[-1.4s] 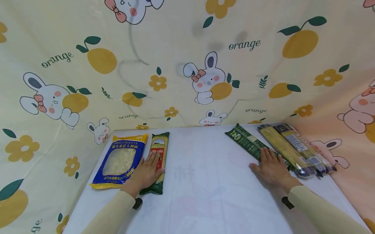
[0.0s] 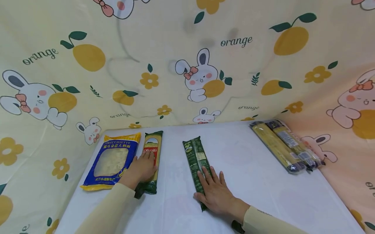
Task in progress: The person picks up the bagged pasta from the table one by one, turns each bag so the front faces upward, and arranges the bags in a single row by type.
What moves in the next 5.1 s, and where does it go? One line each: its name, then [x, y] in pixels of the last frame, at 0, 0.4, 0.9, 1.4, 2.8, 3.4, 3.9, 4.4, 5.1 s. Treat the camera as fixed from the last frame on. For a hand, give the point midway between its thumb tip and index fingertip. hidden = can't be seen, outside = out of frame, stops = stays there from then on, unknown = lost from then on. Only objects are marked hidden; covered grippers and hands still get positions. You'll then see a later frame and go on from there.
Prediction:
green Olivoila spaghetti bag: [199, 172] [199, 172] [203, 173] [203, 175] [203, 164] [203, 158] [205, 159] [205, 159] [201, 156]
left hand: [159, 160] [169, 156] [195, 141] [203, 140] [200, 125] [202, 119] [203, 116] [203, 119] [199, 121]
right hand: [201, 182] [202, 182] [217, 189] [221, 193] [221, 188] [215, 181] [216, 182] [215, 181] [208, 183]

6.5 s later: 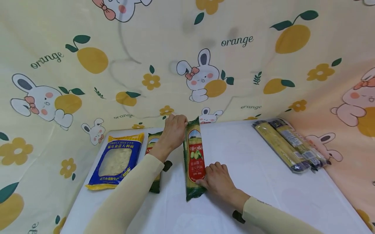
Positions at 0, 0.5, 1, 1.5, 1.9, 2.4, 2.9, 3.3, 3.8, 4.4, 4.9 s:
green Olivoila spaghetti bag: [195, 158] [196, 158] [198, 158] [199, 161] [199, 164] [201, 166] [201, 169] [201, 170] [200, 169] [193, 161] [180, 159]
left hand: [190, 122] [193, 124] [189, 127] [191, 128] [193, 131] [194, 132] [193, 131] [203, 154] [209, 171] [201, 163] [187, 161]
right hand: [206, 178] [207, 179] [211, 179] [212, 182] [211, 182] [212, 183] [213, 185] [214, 189] [211, 200] [202, 191] [187, 188]

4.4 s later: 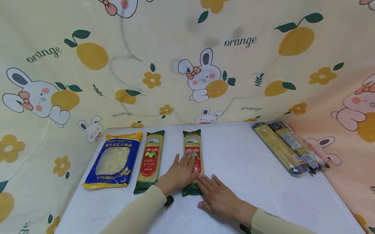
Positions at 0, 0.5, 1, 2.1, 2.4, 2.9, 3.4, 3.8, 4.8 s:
green Olivoila spaghetti bag: [192, 161] [179, 159] [175, 160] stops
clear La Sicilia spaghetti bag: [278, 148] [278, 148] [278, 148] [278, 147] [279, 147] [272, 149] [258, 152] [247, 155] [213, 172]
left hand: [200, 164] [186, 162] [181, 162] [181, 162] unknown
right hand: [201, 192] [186, 189] [181, 189] [270, 147] [276, 149] [269, 154] [257, 162] [244, 165] [210, 188]

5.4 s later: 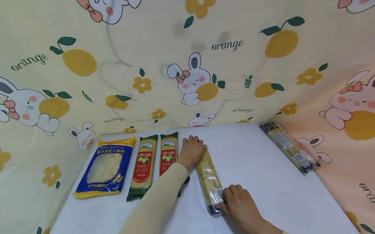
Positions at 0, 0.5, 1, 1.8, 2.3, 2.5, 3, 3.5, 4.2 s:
clear La Sicilia spaghetti bag: [209, 179] [209, 179] [209, 173] [207, 156] [207, 158] [207, 158] [206, 161] [206, 161] [204, 166]
left hand: [206, 146] [208, 144] [208, 134] [200, 126] [203, 126] [202, 127] [201, 129] [201, 127] [198, 130]
right hand: [225, 202] [224, 202] [221, 201] [222, 180] [209, 190] [212, 189] [221, 185] [220, 186] [216, 191]

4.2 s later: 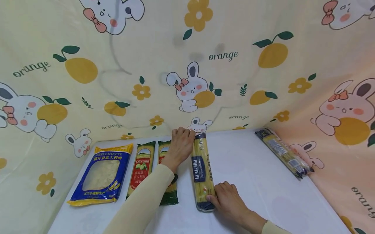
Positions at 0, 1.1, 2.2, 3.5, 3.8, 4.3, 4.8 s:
clear La Sicilia spaghetti bag: [202, 171] [202, 175] [195, 170] [191, 166] stops
left hand: [196, 135] [195, 144] [200, 172] [198, 168] [199, 170] unknown
right hand: [214, 197] [216, 194] [204, 182] [229, 163] [252, 155] [278, 154] [282, 154]

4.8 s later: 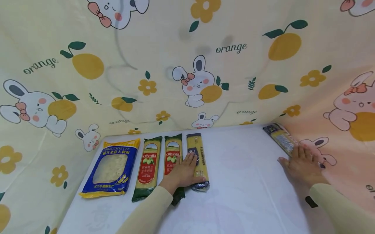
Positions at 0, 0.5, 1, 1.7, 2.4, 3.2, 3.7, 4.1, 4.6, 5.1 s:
clear spaghetti bag with dark blue ends and printed label: [291, 149] [290, 148] [284, 151] [252, 159] [225, 175] [228, 179] [229, 179] [229, 172] [225, 161] [222, 157]
right hand: [291, 151] [288, 153] [282, 155] [251, 167] [224, 190] [244, 201] [244, 202] [244, 199] [238, 189] [235, 182]

